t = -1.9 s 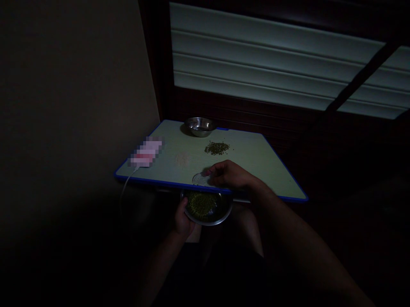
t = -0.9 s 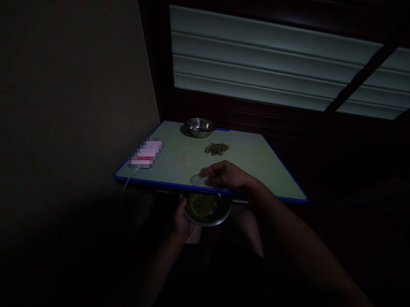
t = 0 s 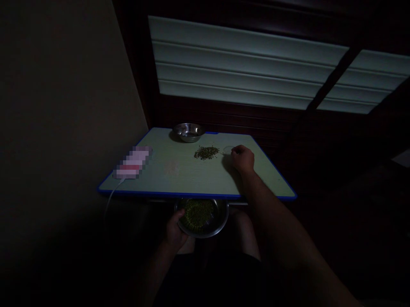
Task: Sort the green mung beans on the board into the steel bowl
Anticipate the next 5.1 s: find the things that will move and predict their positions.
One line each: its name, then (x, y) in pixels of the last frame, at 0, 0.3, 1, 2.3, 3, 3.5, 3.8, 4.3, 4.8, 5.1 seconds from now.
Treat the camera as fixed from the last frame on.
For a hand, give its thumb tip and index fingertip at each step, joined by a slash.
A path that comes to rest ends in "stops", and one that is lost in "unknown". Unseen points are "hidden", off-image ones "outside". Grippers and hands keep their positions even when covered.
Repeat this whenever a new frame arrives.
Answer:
steel bowl with mung beans: (202, 217) (202, 218) (202, 217) (204, 218) (203, 217) (205, 217) (212, 219) (208, 217) stops
clear plastic scraper: (229, 151) (228, 152) (224, 153) (193, 155) (226, 149) (220, 153) (214, 157) (223, 153) (231, 154) (228, 158)
left hand: (184, 208)/(187, 202) (184, 209)/(189, 204) (184, 209)/(188, 203) (185, 209)/(190, 204) (185, 209)/(191, 205) (189, 209)/(193, 205) (195, 210)/(201, 207) (191, 209)/(196, 205) stops
right hand: (233, 153)/(231, 152) (233, 154)/(231, 151) (230, 154)/(227, 154) (199, 156)/(200, 160) (230, 152)/(228, 151) (224, 156)/(222, 156) (220, 159)/(219, 159) (227, 157)/(225, 156) (237, 157)/(235, 156) (232, 160)/(231, 160)

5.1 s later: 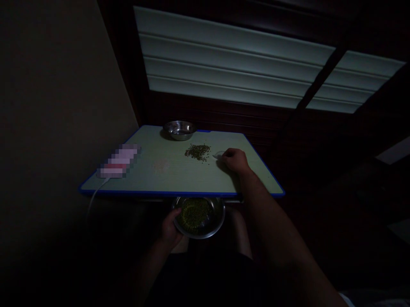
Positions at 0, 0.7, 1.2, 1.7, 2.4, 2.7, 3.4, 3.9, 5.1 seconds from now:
clear plastic scraper: (219, 156) (212, 156) (215, 158) (216, 159) (212, 161) (214, 160) (210, 161) (211, 160) (206, 158)
right hand: (223, 158)/(222, 158) (217, 157)/(214, 156) (221, 159)/(218, 158) (220, 161)/(219, 162) (215, 163)/(214, 164) (216, 161)/(216, 162) (215, 162)/(214, 163) (215, 161)/(214, 162) (209, 160)/(209, 162)

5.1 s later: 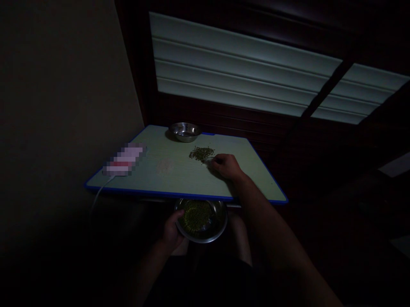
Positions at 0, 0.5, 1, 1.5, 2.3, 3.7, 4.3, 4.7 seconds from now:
clear plastic scraper: (209, 160) (202, 162) (207, 168) (214, 166) (197, 179) (217, 152) (216, 158) (214, 159)
left hand: (184, 209)/(190, 206) (184, 209)/(190, 206) (183, 209)/(189, 206) (183, 209)/(189, 205) (177, 204)/(183, 200) stops
right hand: (213, 163)/(213, 165) (208, 165)/(206, 164) (212, 168)/(209, 168) (219, 167)/(220, 168) (204, 181)/(205, 182) (221, 157)/(222, 155) (221, 161)/(219, 161) (220, 161)/(218, 162)

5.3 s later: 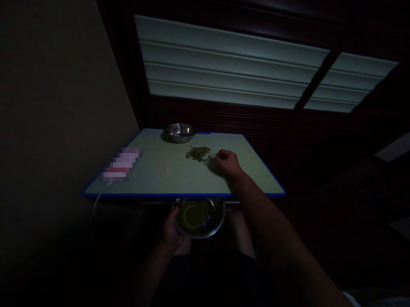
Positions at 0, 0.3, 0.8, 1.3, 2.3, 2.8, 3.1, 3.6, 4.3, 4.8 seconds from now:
clear plastic scraper: (211, 159) (210, 158) (212, 157) (210, 160) (210, 156) (207, 159) (209, 158) (210, 155) (208, 160) (202, 161)
right hand: (217, 159)/(216, 160) (217, 159)/(215, 160) (217, 159)/(216, 160) (217, 160)/(215, 162) (216, 159)/(213, 160) (213, 161)/(212, 162) (214, 159)/(213, 161) (215, 159)/(213, 159) (213, 161)/(213, 163) (207, 160)/(207, 162)

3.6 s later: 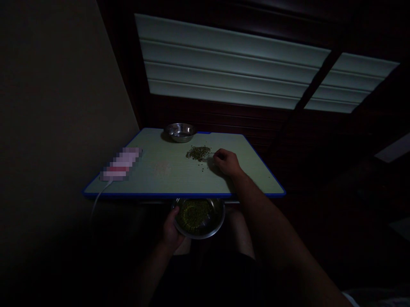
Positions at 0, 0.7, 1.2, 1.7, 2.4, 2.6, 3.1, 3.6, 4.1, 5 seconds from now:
clear plastic scraper: (210, 155) (208, 160) (202, 161) (195, 158) (210, 159) (207, 166) (192, 183) (191, 186) (211, 154) (212, 156)
right hand: (215, 159)/(213, 159) (214, 161)/(213, 163) (207, 160)/(207, 162) (201, 159)/(202, 161) (215, 165)/(214, 161) (212, 171)/(212, 166) (200, 187)/(199, 182) (201, 185)/(199, 181) (217, 156)/(215, 155) (217, 156)/(216, 157)

